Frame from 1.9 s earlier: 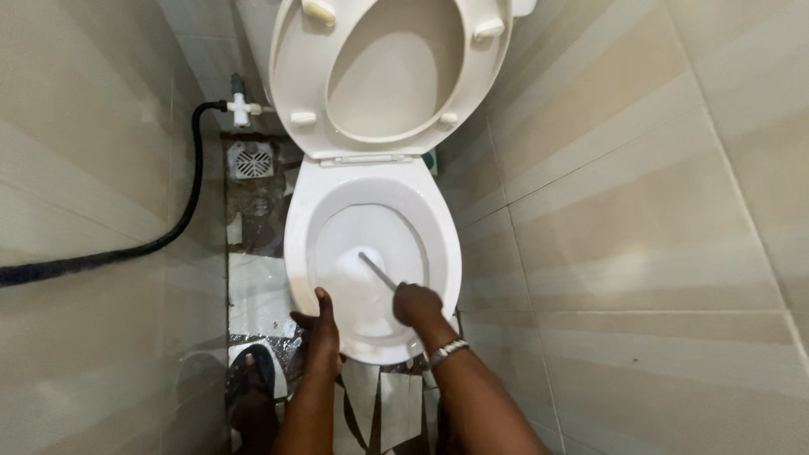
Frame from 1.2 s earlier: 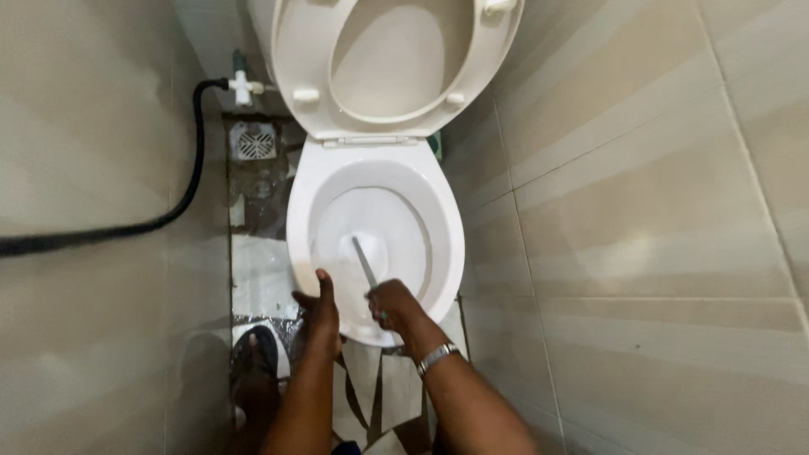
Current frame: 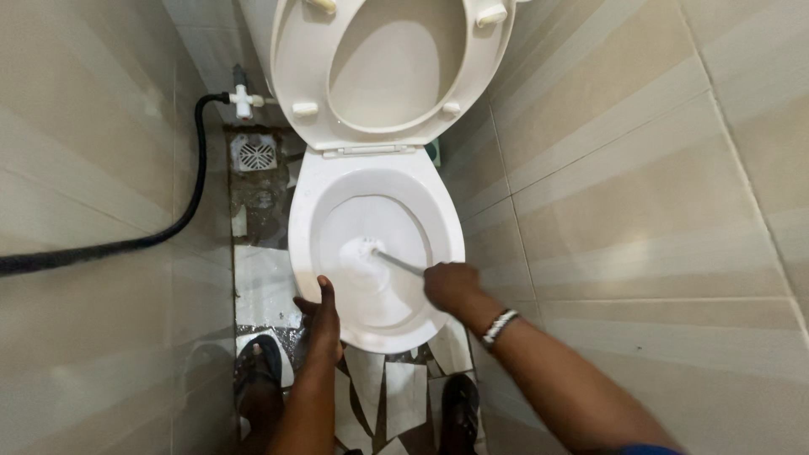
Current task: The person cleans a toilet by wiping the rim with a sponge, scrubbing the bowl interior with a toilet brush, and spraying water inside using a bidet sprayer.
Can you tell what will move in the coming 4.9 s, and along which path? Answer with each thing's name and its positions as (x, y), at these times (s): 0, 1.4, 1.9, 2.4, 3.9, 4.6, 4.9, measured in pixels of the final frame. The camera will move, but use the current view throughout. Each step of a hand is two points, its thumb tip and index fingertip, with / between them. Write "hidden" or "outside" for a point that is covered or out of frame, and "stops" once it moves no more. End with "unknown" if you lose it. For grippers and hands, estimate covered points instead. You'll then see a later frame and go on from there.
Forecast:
toilet brush with green grip: (407, 267) (382, 264) (394, 325) outside hidden (379, 304) (386, 297)
black bidet sprayer: hidden hidden hidden hidden outside (333, 327) (359, 295)
left hand: (320, 280)/(296, 304) (381, 280)/(381, 265) (390, 373)/(385, 343) (443, 347)/(420, 271) outside/(286, 29) (340, 307)/(348, 317) (365, 285)/(369, 302)
right hand: (439, 286)/(441, 291) (373, 288)/(379, 272) (397, 372)/(405, 336) (413, 330)/(407, 260) outside (385, 320)/(391, 304) (378, 247)/(371, 252)

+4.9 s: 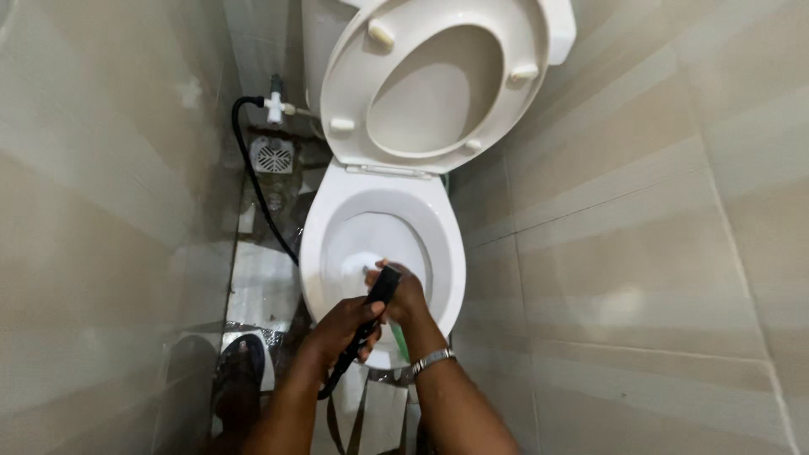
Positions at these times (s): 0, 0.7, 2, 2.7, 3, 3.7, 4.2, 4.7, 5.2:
toilet brush with green grip: (389, 316) (391, 322) (385, 311) (382, 299) (397, 314) (377, 306) (374, 310) (379, 306) (378, 297)
black bidet sprayer: (370, 310) (368, 296) (364, 288) (345, 284) (345, 285) (343, 284) (344, 295) (344, 290) (348, 285)
left hand: (380, 300)/(379, 319) (377, 287)/(377, 309) (377, 278)/(374, 297) (354, 271)/(355, 293) (351, 274)/(353, 296) (352, 272)/(352, 295) (351, 270)/(355, 294) (352, 277)/(351, 298) (362, 274)/(355, 293)
right hand: (389, 262)/(381, 266) (385, 258)/(377, 257) (396, 333)/(398, 330) (396, 328)/(396, 329) (421, 356)/(425, 356) (383, 342)/(393, 346) (387, 344)/(392, 343) (394, 344)/(395, 339) (390, 333)/(394, 322)

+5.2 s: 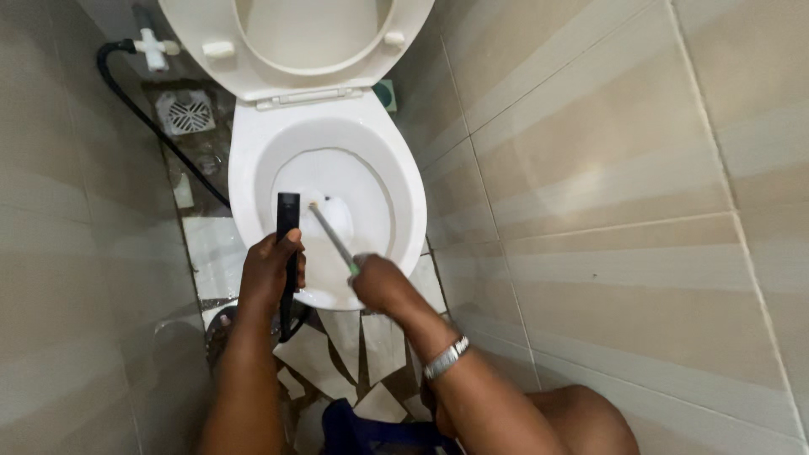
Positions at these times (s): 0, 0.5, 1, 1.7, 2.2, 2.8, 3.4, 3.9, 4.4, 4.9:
toilet brush with green grip: (338, 243) (346, 255) (366, 266) (411, 243) (402, 264) (361, 201) (361, 201) (361, 201) (361, 201) (353, 236)
black bidet sprayer: (287, 243) (282, 240) (282, 243) (337, 249) (314, 240) (183, 31) outside outside (231, 202) (280, 293)
left hand: (298, 228)/(300, 249) (290, 227)/(294, 250) (291, 229)/(294, 253) (344, 235)/(349, 261) (315, 225)/(329, 244) (194, 29)/(232, 56) outside outside (235, 188)/(256, 208) (288, 283)/(293, 292)
right hand: (350, 280)/(355, 267) (391, 307)/(387, 297) (422, 313)/(402, 289) (455, 254)/(457, 259) (447, 284)/(453, 287) outside outside outside outside (370, 260)/(373, 263)

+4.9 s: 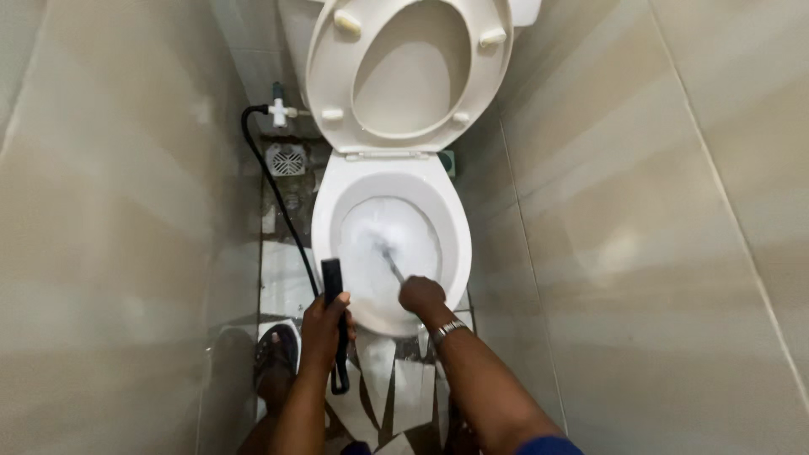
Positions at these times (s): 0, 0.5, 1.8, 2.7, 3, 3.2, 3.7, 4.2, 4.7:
toilet brush with green grip: (397, 273) (403, 290) (404, 298) (427, 278) (398, 264) (389, 285) (391, 274) (393, 292) (390, 272)
black bidet sprayer: (336, 306) (331, 292) (342, 286) (344, 285) (344, 286) (343, 290) (347, 285) stops
left hand: (344, 298)/(345, 307) (334, 282)/(341, 285) (352, 275)/(352, 287) (354, 276)/(356, 287) (354, 279)/(355, 289) (353, 279)/(356, 290) (358, 278)/(359, 287) stops
right hand: (407, 298)/(409, 301) (426, 326)/(428, 321) (435, 332)/(434, 327) (458, 301)/(458, 300) (407, 276)/(410, 282) (405, 304)/(408, 306) (413, 299)/(410, 298) (412, 333)/(416, 333) (401, 294)/(402, 297)

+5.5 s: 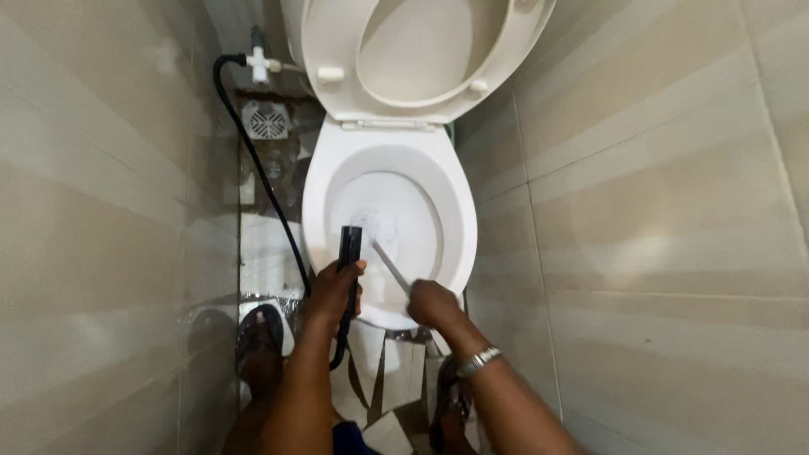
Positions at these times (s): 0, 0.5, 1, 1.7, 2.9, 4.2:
toilet brush with green grip: (397, 274) (420, 245) (408, 284) (417, 271) (399, 242) (400, 266)
right hand: (409, 309)/(415, 307) (465, 233)/(464, 234) (389, 321)/(411, 330) (421, 279)/(430, 294) (409, 241)/(407, 251) (392, 303)/(411, 308)

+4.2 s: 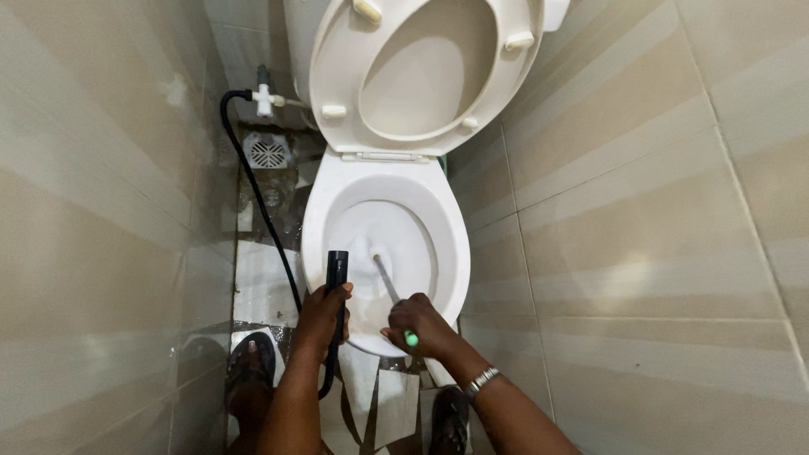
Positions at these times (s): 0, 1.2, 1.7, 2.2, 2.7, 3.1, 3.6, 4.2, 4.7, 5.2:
toilet brush with green grip: (392, 291) (405, 310) (387, 290) (386, 273) (427, 317) (404, 283) (399, 304) (444, 340) (433, 335) (433, 331)
black bidet sprayer: (336, 294) (336, 293) (335, 292) (339, 291) (344, 290) (341, 291) (339, 289) (344, 299) (385, 304) (404, 309)
left hand: (350, 286)/(348, 297) (350, 284)/(349, 295) (349, 284)/(348, 295) (352, 283)/(350, 294) (358, 282)/(357, 294) (355, 284)/(354, 295) (350, 283)/(350, 291) (353, 298)/(356, 304) (397, 306)/(392, 306) (411, 305)/(418, 311)
right hand: (384, 328)/(403, 333) (406, 326)/(421, 343) (371, 332)/(394, 338) (381, 308)/(391, 307) (464, 323)/(457, 339) (446, 280)/(432, 290) (432, 319)/(418, 332) (478, 374)/(467, 369) (435, 369)/(437, 369) (444, 352)/(440, 352)

